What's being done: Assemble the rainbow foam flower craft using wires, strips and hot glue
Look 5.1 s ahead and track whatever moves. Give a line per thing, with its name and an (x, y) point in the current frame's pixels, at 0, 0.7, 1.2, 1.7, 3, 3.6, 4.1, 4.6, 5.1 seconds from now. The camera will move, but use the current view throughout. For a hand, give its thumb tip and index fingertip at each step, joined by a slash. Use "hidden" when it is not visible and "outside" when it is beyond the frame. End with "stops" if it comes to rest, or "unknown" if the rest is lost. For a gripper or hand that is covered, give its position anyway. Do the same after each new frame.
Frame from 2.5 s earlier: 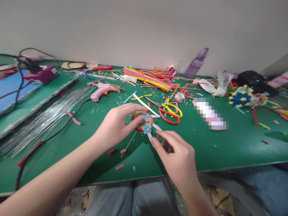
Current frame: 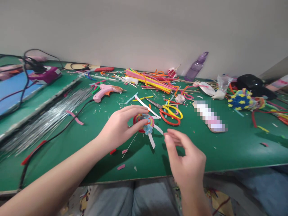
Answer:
scissors with yellow and red handles: (166, 110) (166, 110) (166, 110) (164, 110) (176, 94) (161, 78) (140, 88) (137, 87) (132, 96)
left hand: (148, 121)/(150, 115) (127, 102)/(130, 106) (124, 100)/(126, 105) (126, 102)/(130, 104) (107, 93)/(118, 107) (94, 89)/(101, 99) (86, 87)/(87, 97) (88, 90)/(89, 97) (85, 89)/(85, 95)
right hand: (166, 138)/(167, 132) (144, 133)/(142, 111) (142, 132)/(138, 109) (170, 115)/(168, 111) (183, 102)/(179, 91) (162, 81)/(160, 72) (141, 77)/(145, 80) (139, 73)/(145, 80) (131, 85)/(143, 93)

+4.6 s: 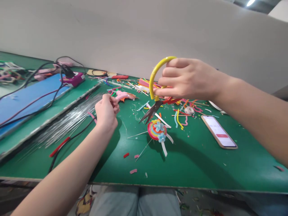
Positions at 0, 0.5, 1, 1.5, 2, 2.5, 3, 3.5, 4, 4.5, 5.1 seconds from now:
scissors with yellow and red handles: (158, 99) (154, 107) (168, 94) (182, 111) (182, 116) (185, 117) stops
left hand: (112, 96)/(114, 102) (110, 95)/(111, 101) (107, 94)/(109, 100) (112, 91)/(117, 101) (129, 95)/(134, 110) (149, 121)/(144, 125) (143, 121)/(145, 120) (148, 127)/(150, 125) (147, 125)/(148, 124) stops
right hand: (161, 87)/(163, 93) (153, 97)/(160, 104) (170, 85)/(176, 90) (181, 114)/(184, 111) (181, 120)/(183, 114) (176, 125)/(174, 123) (175, 127)/(176, 127) (174, 136)/(177, 135) (179, 124)/(181, 127) (169, 160)/(169, 160) (174, 159)/(172, 164)

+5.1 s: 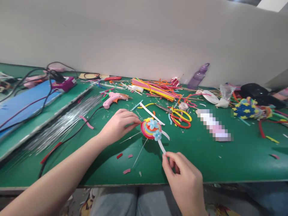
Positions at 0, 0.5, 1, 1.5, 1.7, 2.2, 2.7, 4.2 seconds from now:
rainbow foam craft with flowers and wires: (151, 128) (150, 120) (148, 115) (148, 119) (147, 119) (144, 120) stops
long white strip: (152, 114) (152, 114) (152, 114) (152, 114) (152, 114) (152, 114) (152, 114) (182, 106)
left hand: (138, 125)/(140, 125) (136, 120)/(138, 120) (137, 121)/(138, 121) (136, 124)/(138, 125) (136, 126)/(137, 126) (131, 124)/(133, 125) (130, 121)/(128, 126) (129, 115)/(128, 121)
right hand: (166, 156)/(165, 162) (171, 142)/(171, 145) (174, 125)/(172, 127) (167, 126)/(166, 127) (166, 125)/(165, 126) (165, 127)/(164, 128) (162, 119)/(166, 123) (210, 110)/(209, 111)

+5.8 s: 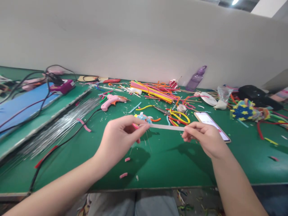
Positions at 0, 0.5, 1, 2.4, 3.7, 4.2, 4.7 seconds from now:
scissors with yellow and red handles: (174, 116) (174, 116) (173, 117) (180, 103) (175, 98) stops
long white strip: (166, 127) (166, 95) (157, 102) (152, 99) stops
left hand: (150, 125)/(147, 129) (146, 89)/(145, 92) (149, 87)/(148, 89) (148, 80)/(151, 80) (152, 86)/(154, 88) stops
right hand: (184, 127)/(184, 132) (182, 101)/(183, 104) (175, 115)/(176, 113) (176, 107)/(181, 101) (174, 103)/(173, 95) (176, 102)/(174, 96) (178, 102)/(175, 96)

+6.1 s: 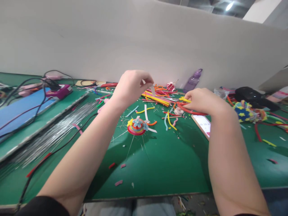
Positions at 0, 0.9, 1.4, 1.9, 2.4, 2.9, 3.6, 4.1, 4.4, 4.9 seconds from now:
scissors with yellow and red handles: (184, 103) (171, 119) stops
long white strip: (153, 90) (135, 96) (135, 103) (131, 101) (138, 101) (137, 105) (133, 102) (133, 105) stops
left hand: (150, 85)/(153, 85) (134, 104)/(131, 104) (136, 112)/(134, 105) (116, 99)/(114, 91) (114, 108)/(103, 108) (114, 110)/(105, 110) (111, 109)/(105, 112) stops
right hand: (181, 108)/(186, 106) (150, 111)/(149, 108) (140, 108)/(136, 108) (139, 101)/(140, 104) (143, 103)/(141, 104) (142, 106)/(140, 107) (138, 104)/(137, 105) (138, 106)/(136, 107) stops

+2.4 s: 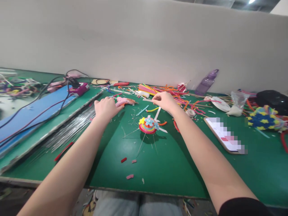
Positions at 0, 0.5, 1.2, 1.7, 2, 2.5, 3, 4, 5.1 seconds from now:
long white strip: (149, 100) (148, 104) (144, 101) (144, 104) stops
right hand: (154, 102)/(152, 103) (152, 106)/(151, 107) (148, 103)/(147, 104) (148, 106)/(146, 106) stops

